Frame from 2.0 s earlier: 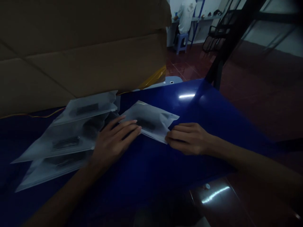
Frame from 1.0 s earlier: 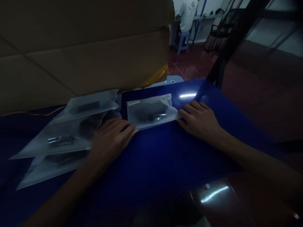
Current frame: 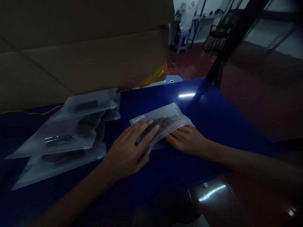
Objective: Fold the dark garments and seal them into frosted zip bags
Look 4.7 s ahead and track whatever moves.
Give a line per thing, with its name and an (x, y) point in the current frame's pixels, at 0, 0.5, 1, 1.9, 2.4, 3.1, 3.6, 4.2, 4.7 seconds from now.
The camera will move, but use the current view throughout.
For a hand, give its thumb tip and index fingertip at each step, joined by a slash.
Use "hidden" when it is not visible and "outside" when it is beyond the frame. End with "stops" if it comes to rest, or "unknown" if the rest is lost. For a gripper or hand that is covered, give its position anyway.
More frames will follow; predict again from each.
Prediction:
frosted zip bag: (160, 124) (163, 127) (157, 115) (157, 100) stops
black garment: (159, 129) (161, 150) (154, 148) (160, 145) (161, 135) (162, 135) (159, 127) (155, 126) (155, 126)
left hand: (148, 145)/(158, 129) (153, 164)/(158, 130) (140, 130)/(144, 117) (144, 133)/(146, 114) (153, 151)/(153, 121) (153, 151)/(159, 135) (149, 145)/(144, 140) (127, 129)/(131, 115) (132, 130)/(131, 131)
right hand: (167, 133)/(160, 131) (164, 164)/(163, 163) (165, 167)/(154, 157) (167, 144)/(159, 136) (171, 119)/(165, 114) (169, 119)/(170, 124) (175, 117)/(179, 116) (181, 112)/(176, 104) (178, 112)/(176, 110)

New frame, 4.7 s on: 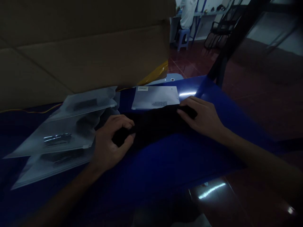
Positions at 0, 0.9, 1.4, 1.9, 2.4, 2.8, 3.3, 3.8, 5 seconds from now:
black garment: (155, 125) (160, 140) (162, 137) (162, 137) (161, 137) (162, 139) (162, 142) (162, 144) (163, 144)
left hand: (132, 129)/(131, 130) (143, 136)/(146, 137) (149, 155)/(157, 131) (155, 165)/(165, 138) (155, 172)/(163, 136) (151, 175)/(159, 136) (153, 169)/(167, 144) (153, 167)/(166, 149) (153, 170)/(166, 147)
right hand: (179, 110)/(177, 109) (197, 166)/(192, 161) (195, 164)/(195, 164) (173, 143)/(179, 139) (180, 158)/(184, 160) (194, 181)/(197, 174) (179, 117)/(178, 119) (176, 121)/(179, 119) (181, 118)/(172, 118)

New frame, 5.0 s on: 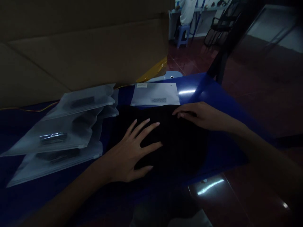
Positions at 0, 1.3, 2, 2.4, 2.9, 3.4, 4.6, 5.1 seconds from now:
black garment: (162, 142) (160, 140) (160, 136) (159, 136) (159, 136) (159, 136) (157, 130) (155, 131)
left hand: (152, 167)/(165, 144) (155, 164)/(171, 143) (153, 158)/(155, 124) unknown
right hand: (180, 115)/(171, 116) (167, 128)/(158, 115) (167, 133)/(159, 112) (169, 128)/(160, 112) (167, 127)/(159, 111) (171, 125)/(161, 110) (194, 146)/(182, 145) (184, 125)/(183, 127)

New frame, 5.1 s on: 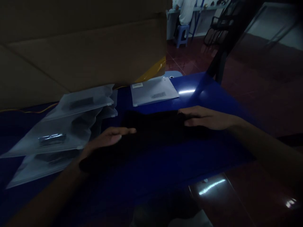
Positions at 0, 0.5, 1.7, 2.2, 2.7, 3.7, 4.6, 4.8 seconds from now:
black garment: (154, 131) (157, 128) (157, 129) (160, 126) (156, 122) (159, 121) (165, 127) (157, 130)
right hand: (182, 125)/(182, 127) (187, 116)/(174, 112) (185, 107)/(179, 102) (177, 113)/(168, 107) (175, 116)/(166, 104) (183, 109)/(186, 104) (184, 104)/(167, 94) (180, 112)/(163, 98)

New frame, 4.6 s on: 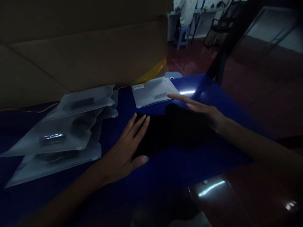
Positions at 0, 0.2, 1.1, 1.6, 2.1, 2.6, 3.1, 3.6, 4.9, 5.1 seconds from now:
frosted zip bag: (154, 92) (154, 92) (154, 92) (154, 92) (154, 92) (154, 92) (154, 92) (154, 92) (152, 94) (148, 99)
black garment: (166, 128) (158, 130) (155, 132) (158, 131) (158, 130) (160, 127) (156, 137) (159, 138) (157, 150) (159, 139)
left hand: (150, 161)/(147, 120) (149, 148)/(134, 110) (145, 139)/(152, 118) (151, 155)/(156, 126) (150, 152)/(157, 128) (151, 149)/(154, 123) (151, 142)/(149, 118) (154, 146)/(153, 124) (148, 132)/(142, 108) (147, 133)/(141, 117)
right hand: (184, 105)/(168, 95) (180, 113)/(164, 99) (163, 137)/(154, 120) (170, 126)/(158, 116) (171, 122)/(161, 112) (167, 125)/(168, 109) (168, 160)/(153, 137) (166, 158)/(157, 131) (172, 142)/(161, 143) (173, 136)/(162, 135)

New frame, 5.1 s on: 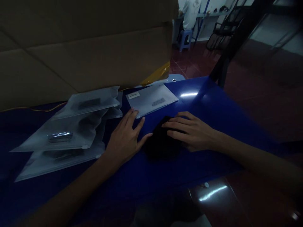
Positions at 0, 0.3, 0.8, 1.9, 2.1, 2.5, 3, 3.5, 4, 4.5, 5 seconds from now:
frosted zip bag: (151, 100) (151, 100) (150, 108) (161, 114) (156, 110) (161, 111) (159, 114) (162, 118) (160, 118) (164, 120) (168, 123)
black garment: (162, 140) (160, 140) (166, 145) (160, 147) (159, 141) (161, 136) (163, 132) (164, 127) (162, 124) (163, 124) (165, 128)
left hand: (151, 133)/(145, 118) (149, 131)/(147, 115) (145, 129)/(145, 120) (144, 134)/(150, 125) (145, 135)/(152, 128) (140, 136)/(153, 129) (150, 138)/(159, 124) (156, 144)/(169, 129) (153, 140)/(164, 126) (147, 141)/(155, 133) (156, 154)/(172, 147)
right hand: (176, 137)/(165, 135) (174, 145)/(164, 136) (177, 139)/(170, 141) (171, 143)/(163, 144) (174, 135)/(158, 130) (179, 127)/(161, 120) (178, 130)/(165, 123) (178, 122)/(169, 118) (171, 130)/(165, 125) (168, 144)/(165, 142) (168, 160)/(165, 157)

